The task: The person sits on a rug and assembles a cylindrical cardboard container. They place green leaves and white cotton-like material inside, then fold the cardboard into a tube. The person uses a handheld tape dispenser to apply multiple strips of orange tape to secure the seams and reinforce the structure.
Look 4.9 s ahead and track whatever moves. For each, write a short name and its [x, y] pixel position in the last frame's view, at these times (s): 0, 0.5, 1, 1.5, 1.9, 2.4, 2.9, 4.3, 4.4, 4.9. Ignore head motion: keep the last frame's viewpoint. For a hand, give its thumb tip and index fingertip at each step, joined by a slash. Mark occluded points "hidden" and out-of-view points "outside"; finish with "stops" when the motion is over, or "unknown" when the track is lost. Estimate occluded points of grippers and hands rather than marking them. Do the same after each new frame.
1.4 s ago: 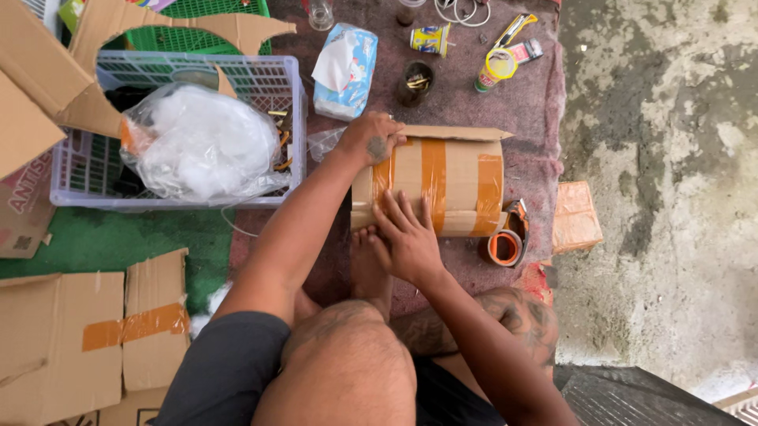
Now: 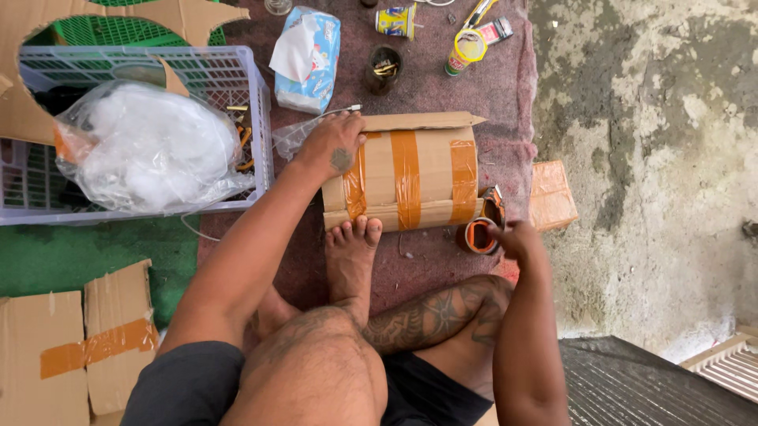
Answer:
orange tape dispenser: [484, 226] [522, 206] [394, 81] [375, 93] [369, 98] [361, 101] [363, 154] [357, 162] [356, 163] [366, 187]
left hand: [363, 136]/[363, 124] [355, 125]/[366, 123] [364, 125]/[355, 85] [343, 57]/[352, 85] [346, 74]/[356, 88] [347, 72]/[354, 88] [365, 96]/[356, 102] [340, 159]/[365, 115] [339, 177]/[357, 110] [352, 176]/[361, 114]
right hand: [488, 227]/[509, 227] [529, 214]/[532, 212] [396, 107]/[425, 77] [378, 124]/[404, 91] [376, 127]/[398, 89] [380, 135]/[383, 93] [360, 177]/[376, 138] [356, 187]/[366, 147] [357, 180]/[365, 144] [369, 189]/[372, 158]

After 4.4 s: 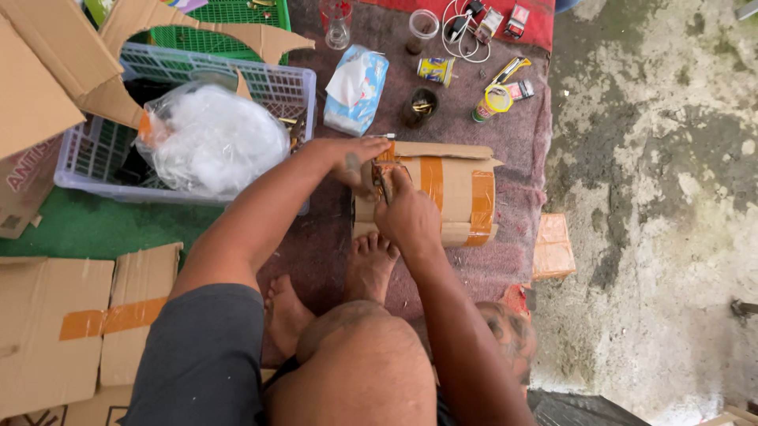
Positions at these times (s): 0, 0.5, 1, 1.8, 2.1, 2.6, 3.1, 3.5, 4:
orange tape dispenser: [388, 183] [395, 205] [410, 159] [416, 158] [418, 219] [470, 119] [445, 138] [454, 143] [491, 152]
taped cardboard tube: [426, 195] [430, 188] [417, 201] [434, 207] [446, 210] [432, 203] [430, 207] [422, 214] [420, 210]
left hand: [365, 196]/[390, 139] [377, 196]/[393, 143] [399, 177]/[400, 162] [399, 188]/[404, 166] [397, 192]/[404, 157] [393, 185]/[404, 156] [399, 190]/[401, 177] [403, 188]/[414, 150] [406, 183]/[409, 139]
right hand: [385, 199]/[397, 168] [397, 207]/[402, 181] [403, 155]/[406, 156] [406, 151]/[410, 150] [412, 210]/[405, 225] [481, 126]/[477, 113] [454, 145]/[463, 119] [462, 153]/[471, 129] [493, 165]/[511, 137]

